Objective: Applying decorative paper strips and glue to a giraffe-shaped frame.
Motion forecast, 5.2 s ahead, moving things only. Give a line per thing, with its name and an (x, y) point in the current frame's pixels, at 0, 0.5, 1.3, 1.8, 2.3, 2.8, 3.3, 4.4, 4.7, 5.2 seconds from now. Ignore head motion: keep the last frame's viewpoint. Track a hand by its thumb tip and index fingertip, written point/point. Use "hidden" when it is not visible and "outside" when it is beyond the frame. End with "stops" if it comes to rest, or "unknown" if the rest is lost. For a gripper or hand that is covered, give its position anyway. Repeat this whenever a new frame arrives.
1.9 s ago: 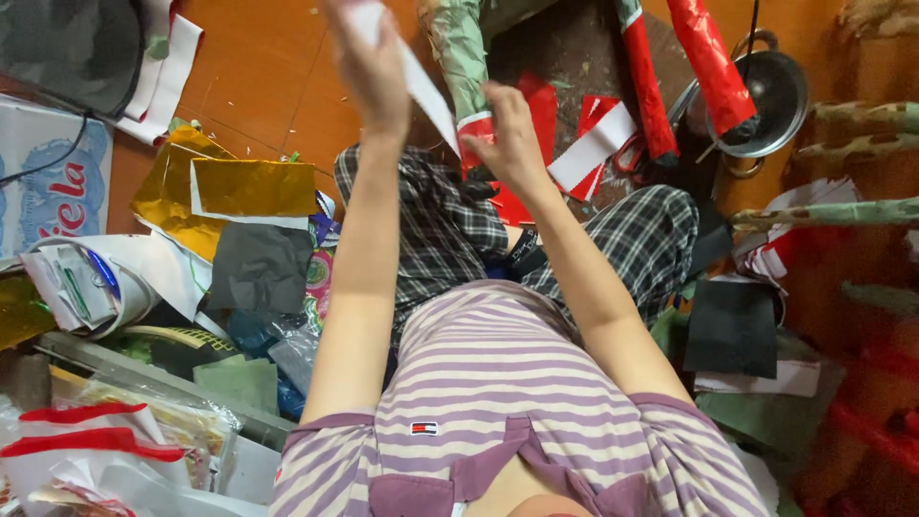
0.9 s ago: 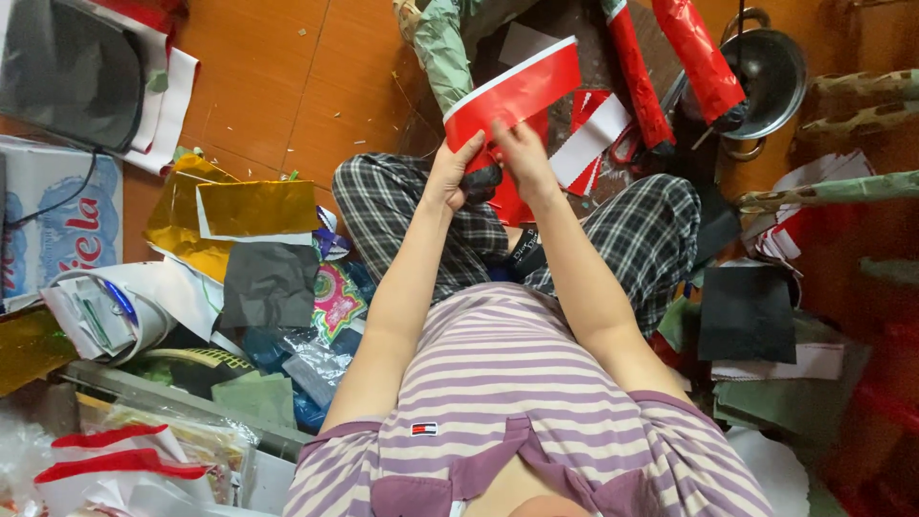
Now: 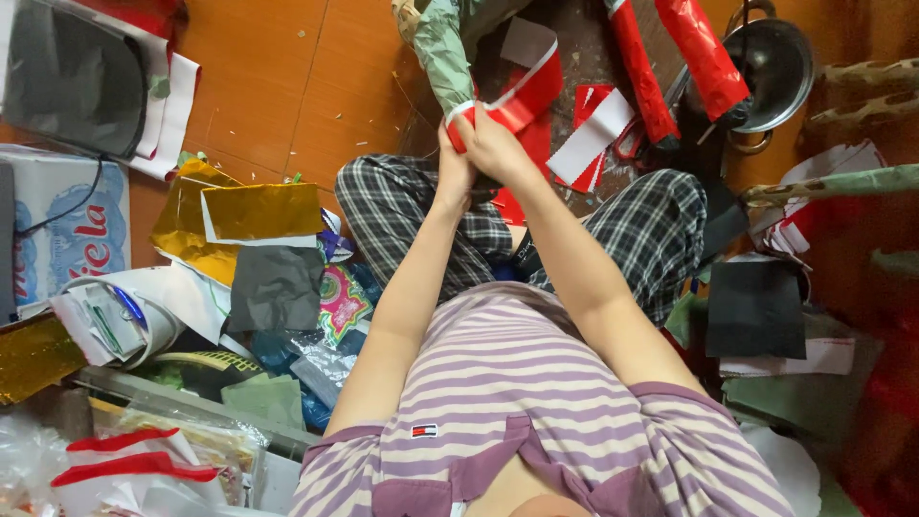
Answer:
woven bamboo giraffe frame with red legs: (503, 14) (504, 0) outside outside outside outside outside outside outside outside
red paper strip with white edge: (517, 101) (435, 131) (473, 95) (488, 92) (495, 91) (492, 95) (493, 100) (541, 64) (507, 82) (444, 116)
left hand: (493, 136)/(447, 112) (461, 128)/(406, 107) (549, 197)/(569, 174) outside outside outside (452, 233)/(488, 235) (471, 108)/(460, 104) (485, 109)/(450, 96) (492, 119)/(444, 92)
right hand: (449, 121)/(464, 115) (454, 101)/(448, 108) (499, 88)/(485, 75) (486, 74)/(481, 89) (496, 75)/(488, 84) (496, 77)/(487, 86) (490, 77)/(496, 89) (633, 28)/(652, 19) (549, 81)/(561, 62) (437, 70)/(439, 99)

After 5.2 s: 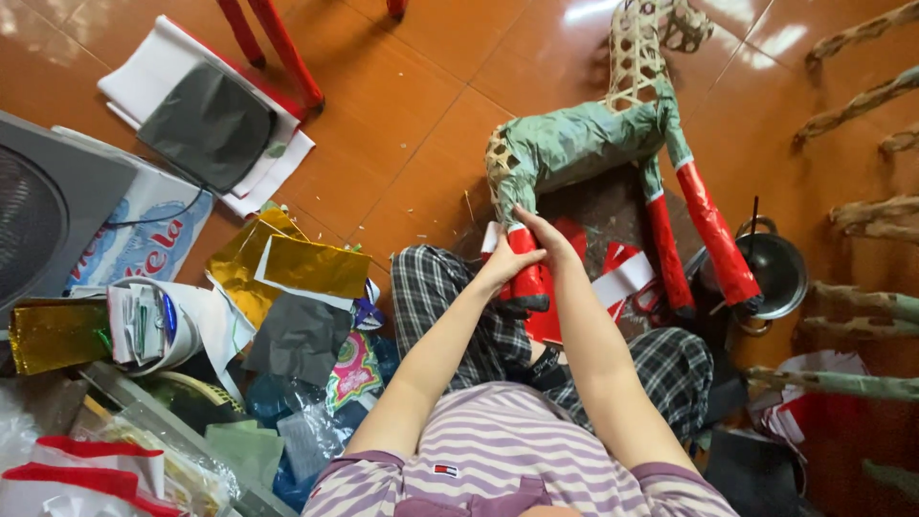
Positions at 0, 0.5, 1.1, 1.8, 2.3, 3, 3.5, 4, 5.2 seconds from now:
woven bamboo giraffe frame with red legs: (586, 141) (594, 145) (597, 152) (593, 155) (596, 154) (588, 143) (598, 146) (609, 148) (461, 95)
red paper strip with white edge: (510, 238) (482, 179) (578, 213) (544, 230) (524, 237) (525, 218) (533, 222) (551, 222) (523, 196)
left hand: (552, 251)/(515, 222) (498, 179)/(473, 145) (534, 230)/(519, 226) (545, 240)/(533, 238) (533, 231)/(535, 246) (500, 193)/(496, 185) (509, 218)/(519, 195) (493, 232)/(496, 208) (444, 254)/(408, 217)
right hand: (514, 205)/(506, 226) (531, 214)/(545, 200) (558, 218)/(565, 232) (594, 222)/(615, 212) (528, 205)/(525, 221) (526, 215)/(533, 207) (533, 219)/(536, 210) (544, 250)/(552, 228) (514, 252)/(528, 213)

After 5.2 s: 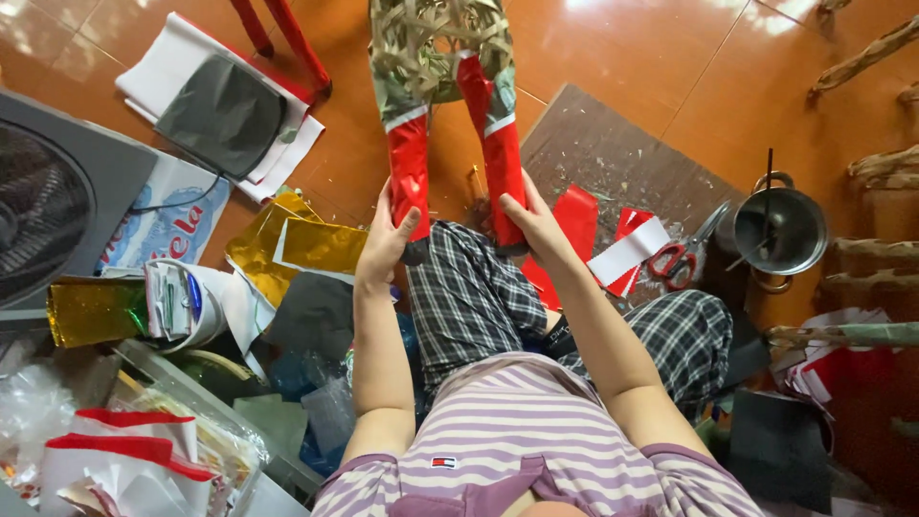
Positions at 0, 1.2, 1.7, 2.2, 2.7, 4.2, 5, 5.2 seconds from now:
woven bamboo giraffe frame with red legs: (442, 50) (403, 97) stops
left hand: (427, 206)/(393, 174) (528, 308)/(546, 298) (640, 419)/(715, 450) (606, 362)/(631, 384) (666, 391)/(666, 416) (574, 250)/(587, 268) (571, 238)/(585, 269) (577, 244)/(569, 265)
right hand: (497, 200)/(511, 161) (634, 307)/(629, 328) (698, 329)/(673, 338) (758, 382)/(759, 379) unknown

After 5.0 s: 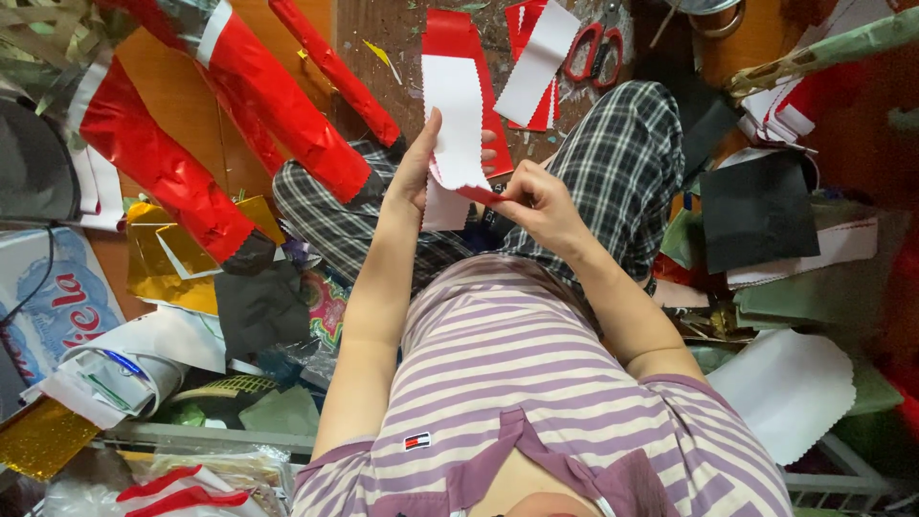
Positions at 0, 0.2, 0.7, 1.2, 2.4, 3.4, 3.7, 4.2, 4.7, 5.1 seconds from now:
red and white zigzag-edged paper strip: (455, 129) (454, 129) (560, 58) (492, 84) (520, 71) (522, 41) (520, 46) (475, 98) (478, 179) (487, 179)
red and white zigzag-edged paper strip: (444, 210) (444, 211) (452, 160) (469, 185) (703, 231) stops
left hand: (436, 105)/(477, 127) (446, 109)/(462, 128) (450, 177)/(465, 167) (461, 180)/(481, 170) (538, 104)/(535, 68) (483, 44)/(519, 70) (482, 53)/(521, 93) (469, 127)/(458, 141) (489, 164)/(477, 145) (491, 166)/(490, 157)
right hand: (491, 206)/(500, 205) (493, 205)/(515, 208) (631, 67)/(632, 66) (502, 168)/(503, 142) (592, 114)/(573, 70) outside outside (488, 108)/(473, 77) (477, 180)/(437, 122) (484, 166)/(446, 130)

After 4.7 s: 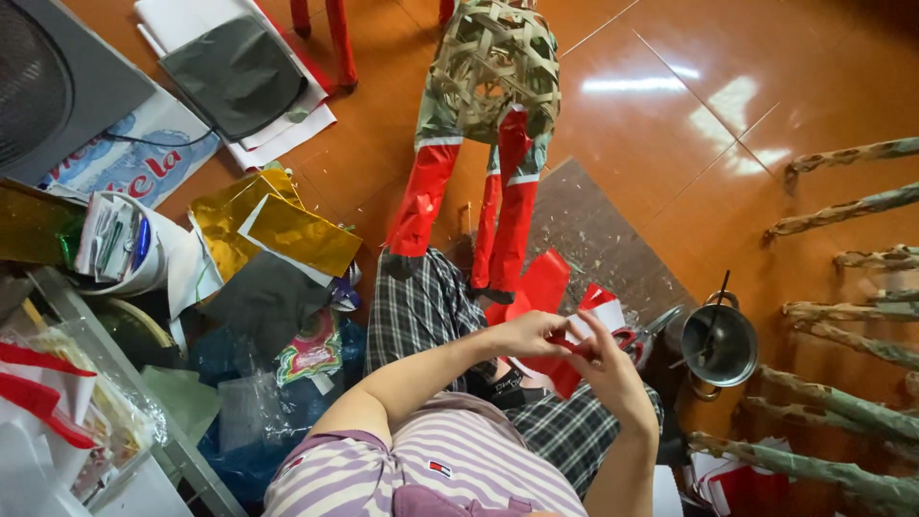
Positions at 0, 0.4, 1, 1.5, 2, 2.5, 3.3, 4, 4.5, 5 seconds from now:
red and white zigzag-edged paper strip: (560, 359) (558, 365) (559, 362) (566, 366) (531, 364) (574, 322) (577, 306) (554, 309) (557, 311) (553, 302)
red and white zigzag-edged paper strip: hidden hidden hidden hidden hidden hidden (593, 281) (562, 288) stops
thin glue brush stick: (689, 356) (689, 356) (689, 356) (689, 356) (689, 356) (689, 356) (689, 356) (762, 411) (656, 341) (599, 302)
left hand: (570, 358)/(569, 341) (562, 360)/(563, 355) (563, 353)/(571, 352) (557, 347)/(550, 352) (543, 315)/(537, 337) (579, 334)/(587, 308) (524, 359)/(531, 349) (514, 344)/(512, 320) (518, 345)/(516, 339) (513, 345)/(511, 336)
right hand: (567, 359)/(574, 309) (569, 355)/(569, 317) (578, 343)/(578, 328) (601, 335)/(599, 349) (433, 403)/(442, 403) (555, 358)/(522, 346) (670, 339)/(693, 325) (746, 427)/(746, 431) (641, 390)/(639, 377) (574, 352)/(583, 325)

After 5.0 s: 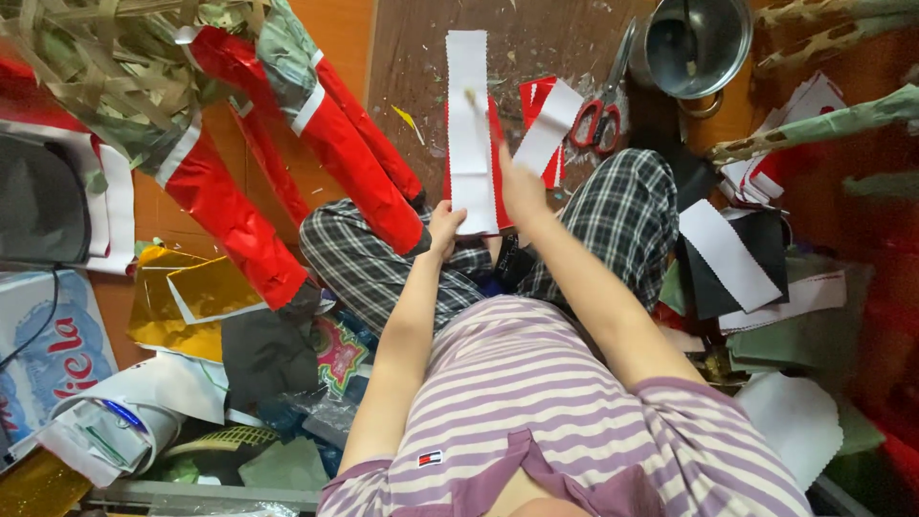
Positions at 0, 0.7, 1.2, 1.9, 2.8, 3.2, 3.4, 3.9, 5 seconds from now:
red and white zigzag-edged paper strip: (470, 136) (466, 161) (466, 150) (479, 171) (507, 142) (317, 317) (359, 326) (199, 72) (193, 75)
thin glue brush stick: (485, 122) (511, 236) (529, 192) (514, 114) (681, 159) stops
left hand: (468, 208)/(462, 199) (451, 186)/(457, 179) (454, 200)/(458, 192) (474, 232)/(477, 226) (508, 165)/(490, 131) (187, 362)/(132, 311) (269, 319)/(273, 321) (169, 144)/(180, 157) (55, 98)/(58, 110)
right hand: (515, 174)/(503, 143) (542, 278)/(528, 264) (561, 240)/(545, 215) (532, 154)/(521, 134) (525, 199)/(529, 197) (492, 315)/(499, 313) (454, 324)/(472, 330) outside (253, 10)/(260, 29)

